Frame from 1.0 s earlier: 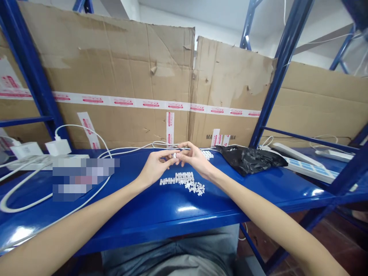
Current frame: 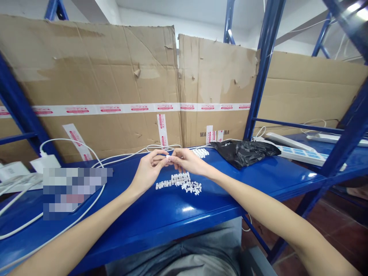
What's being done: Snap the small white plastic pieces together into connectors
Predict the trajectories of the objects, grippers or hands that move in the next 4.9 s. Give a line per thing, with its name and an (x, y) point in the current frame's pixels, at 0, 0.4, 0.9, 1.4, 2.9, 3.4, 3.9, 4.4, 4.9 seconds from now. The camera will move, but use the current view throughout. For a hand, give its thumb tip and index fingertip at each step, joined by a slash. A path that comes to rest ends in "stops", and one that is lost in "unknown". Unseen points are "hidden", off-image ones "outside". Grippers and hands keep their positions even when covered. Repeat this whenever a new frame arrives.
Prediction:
white plastic connector housing: (168, 156) (169, 156) (168, 159) (176, 152) hidden hidden hidden hidden hidden
left hand: (172, 158)/(169, 156) (172, 157)/(170, 166) (170, 156)/(166, 168) (168, 153)/(163, 168) (172, 163)/(165, 174) (170, 162)/(165, 173) (164, 160)/(157, 169) (167, 158)/(168, 163) (165, 158)/(168, 161)
right hand: (168, 158)/(172, 163) (170, 154)/(174, 162) (168, 154)/(175, 163) (176, 149)/(182, 158) (210, 158)/(208, 157) (207, 152)/(205, 152) (170, 174)/(176, 178) (179, 165)/(177, 164) (176, 179)/(177, 179)

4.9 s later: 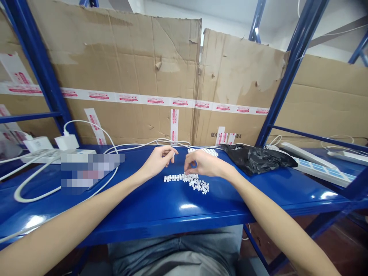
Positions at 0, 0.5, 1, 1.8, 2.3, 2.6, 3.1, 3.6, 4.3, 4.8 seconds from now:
white plastic connector housing: (173, 153) hidden hidden (178, 155) (178, 161) (180, 156) (182, 156) (202, 155) (219, 156) (219, 155)
small white plastic insert: hidden hidden (184, 182) (183, 157) (181, 160) hidden hidden hidden hidden hidden
left hand: (176, 152)/(178, 155) (177, 154)/(180, 158) (178, 152)/(181, 153) (184, 162)/(179, 156) (185, 165)/(179, 162) (184, 160)/(182, 152) (185, 160)/(184, 164) (183, 156)/(182, 156) (180, 154)/(182, 155) (180, 155)/(182, 154)
right hand: (184, 174)/(186, 174) (188, 183)/(186, 182) (187, 181)/(185, 183) (182, 156)/(183, 157) (183, 159)/(182, 161) (180, 161)/(180, 158) (183, 160)/(185, 157) (205, 157)/(201, 155) (224, 163)/(221, 160) (223, 160)/(219, 157)

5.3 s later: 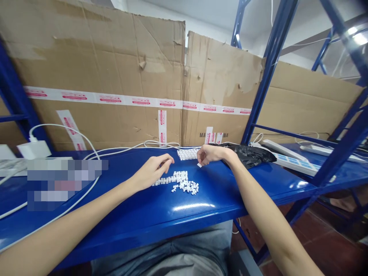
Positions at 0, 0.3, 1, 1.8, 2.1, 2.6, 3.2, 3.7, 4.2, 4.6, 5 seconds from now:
white plastic connector housing: (200, 165) (173, 163) (165, 156) (166, 156) (167, 157) (168, 161) (170, 160) (212, 159) (211, 159) (209, 156) (207, 155)
small white plastic insert: (174, 188) (174, 188) (170, 192) (171, 155) (170, 157) hidden hidden hidden hidden hidden hidden
left hand: (172, 161)/(173, 166) (175, 158)/(178, 159) (170, 155)/(168, 154) (171, 159)/(172, 154) (173, 161)/(170, 154) (171, 163)/(168, 147) (175, 163)/(171, 169) (170, 160)/(170, 161) (169, 160)/(170, 162) (169, 159)/(171, 156) (169, 160)/(171, 154)
right hand: (203, 166)/(201, 165) (176, 164)/(176, 163) (171, 193)/(169, 196) (169, 158)/(171, 155) (168, 159)/(171, 156) (165, 162)/(167, 160) (167, 161)/(170, 159) (214, 162)/(213, 158) (212, 162)/(211, 159) (212, 160)/(209, 157) (211, 158)/(208, 157)

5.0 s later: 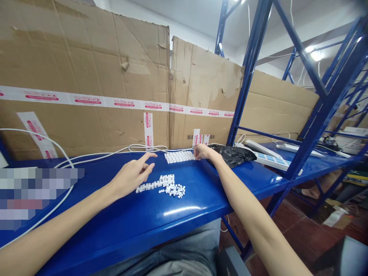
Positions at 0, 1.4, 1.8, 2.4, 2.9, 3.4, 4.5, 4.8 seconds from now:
small white plastic insert: (162, 191) (162, 191) (162, 191) (161, 192) (160, 158) (158, 161) hidden hidden
left hand: (155, 164)/(158, 158) (151, 163)/(156, 161) (158, 159)/(160, 161) (154, 159)/(153, 157) (157, 164)/(158, 161) (158, 165)/(159, 161) (159, 167)/(155, 173) (155, 163)/(151, 167)
right hand: (198, 160)/(196, 159) (174, 170)/(174, 169) (155, 163)/(155, 165) (161, 195)/(159, 196) (159, 158)/(160, 157) (155, 163)/(158, 162) (156, 167)/(158, 158) (163, 178)/(163, 174)

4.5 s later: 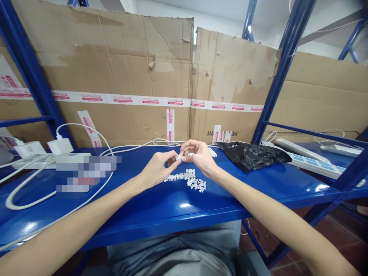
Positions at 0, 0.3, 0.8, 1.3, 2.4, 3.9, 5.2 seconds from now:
white plastic connector housing: (179, 157) (174, 152) (174, 152) (176, 154) (177, 155) (194, 162) (190, 158)
small white plastic insert: hidden hidden (188, 182) (183, 169) (178, 155) hidden hidden
left hand: (181, 160)/(178, 165) (178, 156)/(174, 160) (178, 154)/(174, 161) (178, 158)/(173, 163) (178, 159)/(175, 165) (173, 151)/(175, 153) (175, 154)/(177, 153)
right hand: (179, 160)/(181, 152) (185, 170)/(185, 167) (192, 183)/(189, 184) (188, 169)/(184, 171) (176, 155)/(178, 153) (195, 163)/(193, 160) (193, 160)/(190, 160)

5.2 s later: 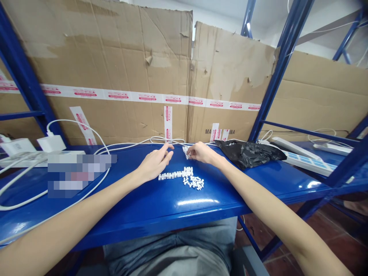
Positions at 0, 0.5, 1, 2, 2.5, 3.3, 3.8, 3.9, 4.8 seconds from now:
small white plastic insert: hidden hidden hidden hidden hidden (188, 184) (179, 153) (179, 153) hidden
left hand: (173, 152)/(175, 151) (173, 153)/(176, 152) (173, 153)/(176, 152) (177, 153)/(178, 153) (172, 151)/(174, 151) (175, 153)/(176, 153) (180, 156)/(178, 152) stops
right hand: (191, 158)/(187, 158) (192, 157)/(188, 158) (182, 168)/(185, 165) (174, 162)/(176, 163) (185, 187)/(183, 186) (189, 185)/(186, 185) (179, 153)/(179, 152) (178, 154)/(179, 153) (177, 155)/(178, 153)

